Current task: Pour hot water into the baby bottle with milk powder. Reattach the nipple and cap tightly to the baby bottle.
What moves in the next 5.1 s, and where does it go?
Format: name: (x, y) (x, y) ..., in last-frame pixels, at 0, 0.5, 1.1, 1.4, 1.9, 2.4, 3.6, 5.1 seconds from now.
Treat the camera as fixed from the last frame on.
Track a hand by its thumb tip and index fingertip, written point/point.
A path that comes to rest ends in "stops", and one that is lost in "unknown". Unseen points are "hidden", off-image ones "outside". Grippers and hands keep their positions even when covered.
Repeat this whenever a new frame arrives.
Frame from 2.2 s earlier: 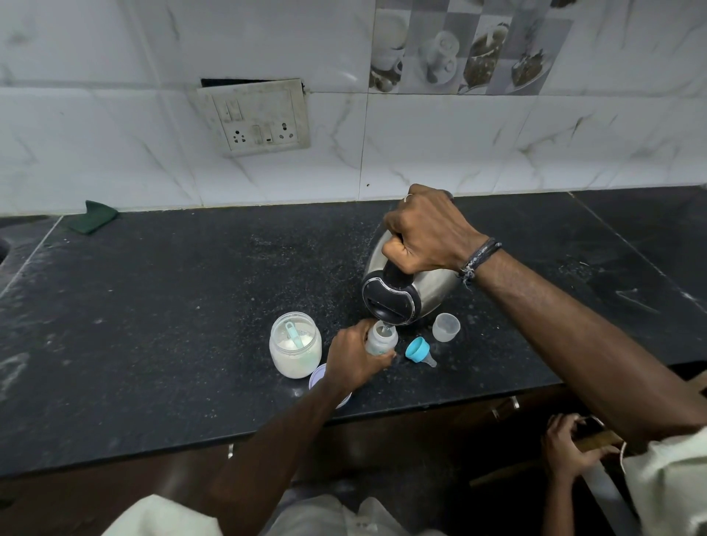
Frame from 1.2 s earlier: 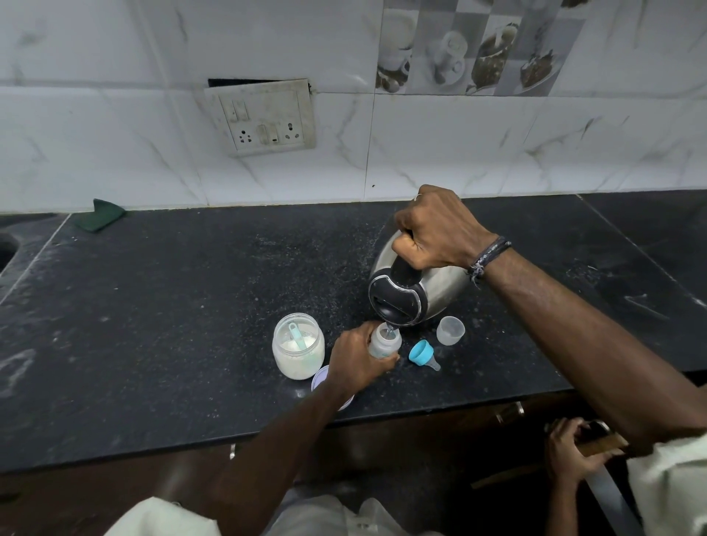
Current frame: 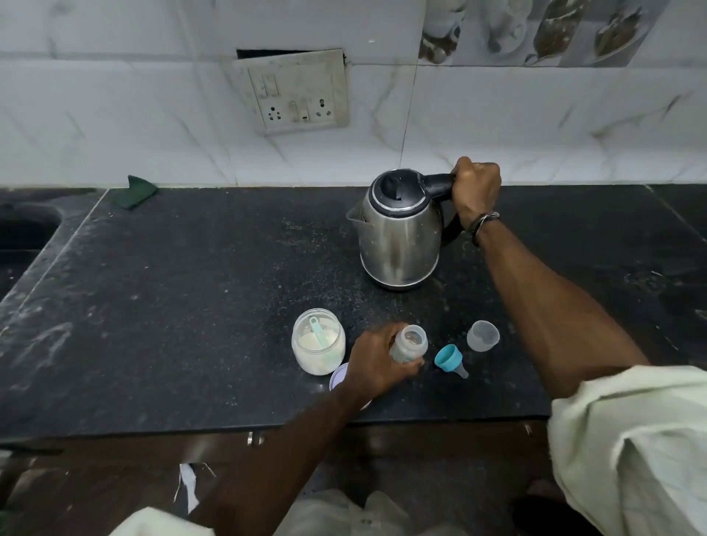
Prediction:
steel electric kettle: (400, 231) (360, 203) (352, 202) stops
bottle nipple with blue ring: (450, 359) (450, 359) (450, 359) (450, 359) (450, 359) (445, 357) (429, 331) (406, 337)
right hand: (456, 166)/(455, 187) (423, 161)/(416, 176) (408, 159)/(405, 175) (410, 159)/(406, 175) (454, 240)/(447, 236) (450, 365)/(446, 335) (425, 350)/(426, 319) (410, 347)/(412, 321)

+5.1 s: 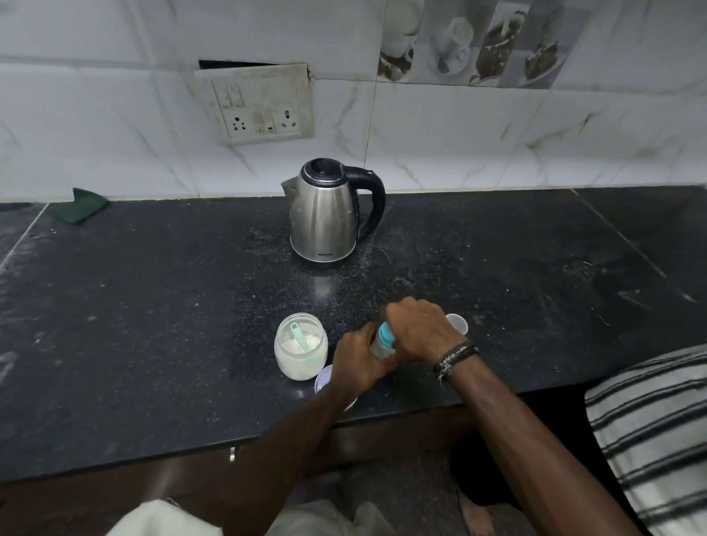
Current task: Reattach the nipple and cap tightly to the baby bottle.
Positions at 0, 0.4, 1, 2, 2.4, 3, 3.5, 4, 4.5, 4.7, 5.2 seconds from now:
clear plastic bottle cap: (456, 324) (456, 324) (456, 324) (456, 324) (456, 324) (451, 328) (440, 319) (406, 311) (391, 326) stops
right hand: (392, 342)/(391, 317) (374, 312)/(402, 312) (380, 335)/(402, 320) (378, 337)/(407, 331) (374, 323)/(402, 327) (431, 345)/(461, 316) (432, 332)/(437, 309) (402, 328)/(400, 299) (398, 337)/(387, 310) (398, 335)/(388, 311) (395, 341)/(386, 317)

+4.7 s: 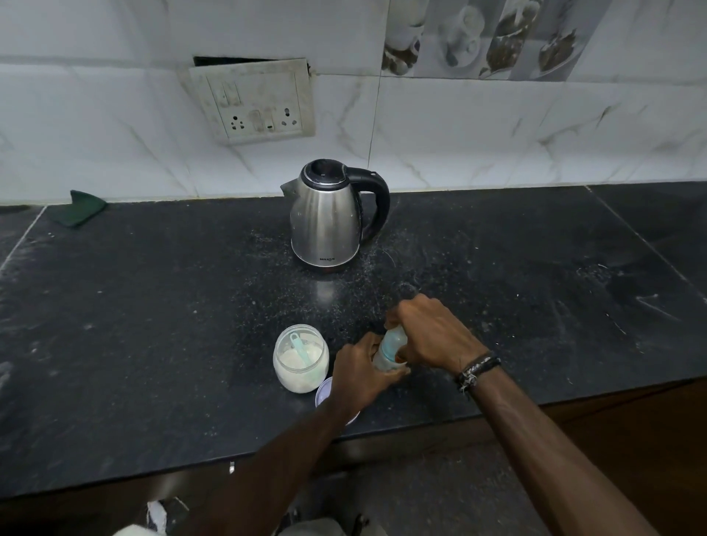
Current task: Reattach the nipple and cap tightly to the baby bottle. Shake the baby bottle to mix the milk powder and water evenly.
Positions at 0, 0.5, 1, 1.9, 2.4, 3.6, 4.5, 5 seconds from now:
clear baby bottle: (383, 361) (383, 362) (394, 364) (391, 322) (383, 328) (394, 332) (394, 321) (394, 332)
bottle nipple with blue ring: (390, 347) (390, 348) (398, 347) (418, 299) (399, 291) (406, 295) (414, 286) (409, 292)
clear plastic bottle cap: (394, 338) (396, 341) (401, 341) (429, 291) (403, 279) (410, 281) (420, 275) (413, 279)
left hand: (410, 368)/(385, 347) (412, 370)/(387, 347) (403, 369)/(376, 296) (250, 353)/(237, 341) (250, 354)/(237, 341) stops
right hand: (402, 349)/(391, 323) (399, 355)/(390, 330) (391, 370)/(393, 322) (390, 318)/(393, 313) (389, 310)/(383, 309) (393, 312)/(398, 297) (398, 307)/(400, 300) (399, 310)/(398, 306)

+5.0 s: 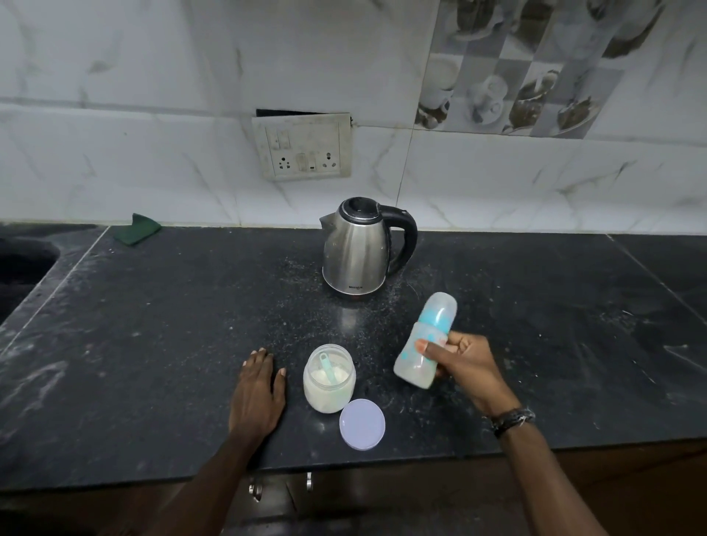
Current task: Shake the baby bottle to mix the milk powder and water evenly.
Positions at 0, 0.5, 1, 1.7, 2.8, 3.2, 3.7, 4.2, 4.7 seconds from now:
clear baby bottle: (420, 357) (422, 360) (422, 348) (416, 357) (433, 323) (411, 350) (409, 351) (414, 335) (415, 356)
bottle nipple with blue ring: (435, 319) (435, 320) (442, 311) (428, 318) (465, 303) (425, 314) (433, 318) (444, 311) (427, 322)
clear plastic bottle cap: (441, 306) (439, 305) (449, 298) (433, 305) (478, 296) (430, 299) (442, 305) (458, 301) (432, 307)
right hand: (426, 336)/(425, 333) (427, 340)/(425, 334) (427, 333)/(425, 326) (419, 340)/(418, 332) (436, 317)/(432, 316) (416, 332)/(413, 329) (413, 346)/(415, 336) (413, 337)/(419, 326) (409, 338)/(417, 330)

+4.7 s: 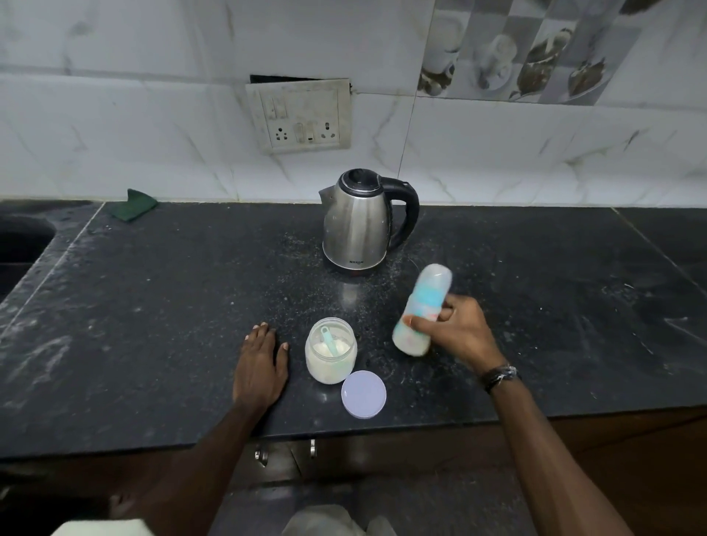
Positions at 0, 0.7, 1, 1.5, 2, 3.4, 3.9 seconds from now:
clear baby bottle: (416, 328) (419, 332) (412, 324) (416, 313) (420, 317) (424, 310) (424, 319)
bottle nipple with blue ring: (429, 295) (424, 297) (431, 291) (444, 288) (445, 290) (452, 286) (441, 290)
clear plastic bottle cap: (434, 280) (426, 281) (440, 278) (456, 277) (455, 280) (464, 276) (448, 277)
right hand: (410, 311)/(419, 303) (414, 303)/(421, 300) (413, 310)/(421, 304) (414, 313)/(425, 306) (413, 315)/(424, 310) (422, 303)/(428, 300) (424, 317)/(428, 303)

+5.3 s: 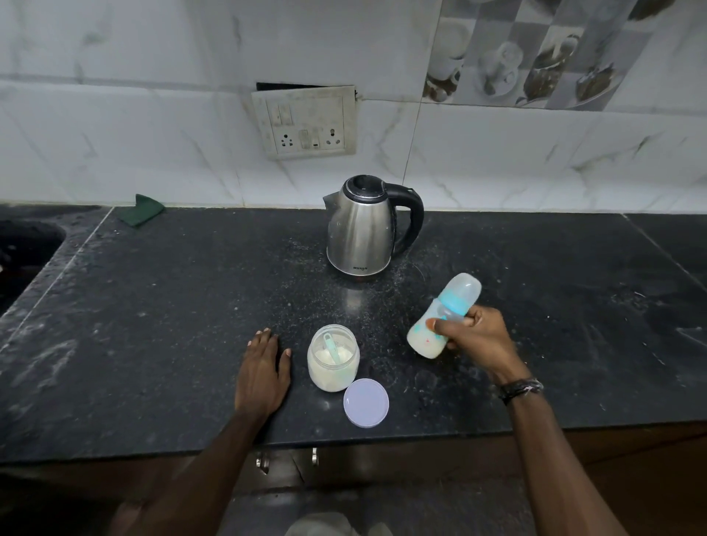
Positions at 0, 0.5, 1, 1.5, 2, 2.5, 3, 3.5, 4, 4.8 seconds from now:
clear baby bottle: (434, 329) (435, 340) (435, 345) (433, 348) (429, 349) (425, 353) (433, 346) (432, 349) (431, 351) (433, 343)
bottle nipple with blue ring: (454, 301) (445, 309) (441, 312) (437, 313) (432, 315) (429, 318) (445, 311) (442, 312) (437, 314) (436, 309)
clear plastic bottle cap: (464, 288) (451, 295) (444, 298) (438, 299) (434, 299) (431, 302) (449, 296) (446, 298) (440, 299) (437, 294)
right hand: (431, 328)/(436, 316) (423, 327)/(435, 319) (422, 332)/(433, 324) (419, 333)/(433, 327) (417, 336)/(429, 327) (413, 345)/(428, 336) (427, 343)/(435, 333) (428, 347)/(432, 330) (422, 347)/(429, 332) (419, 340)/(428, 320)

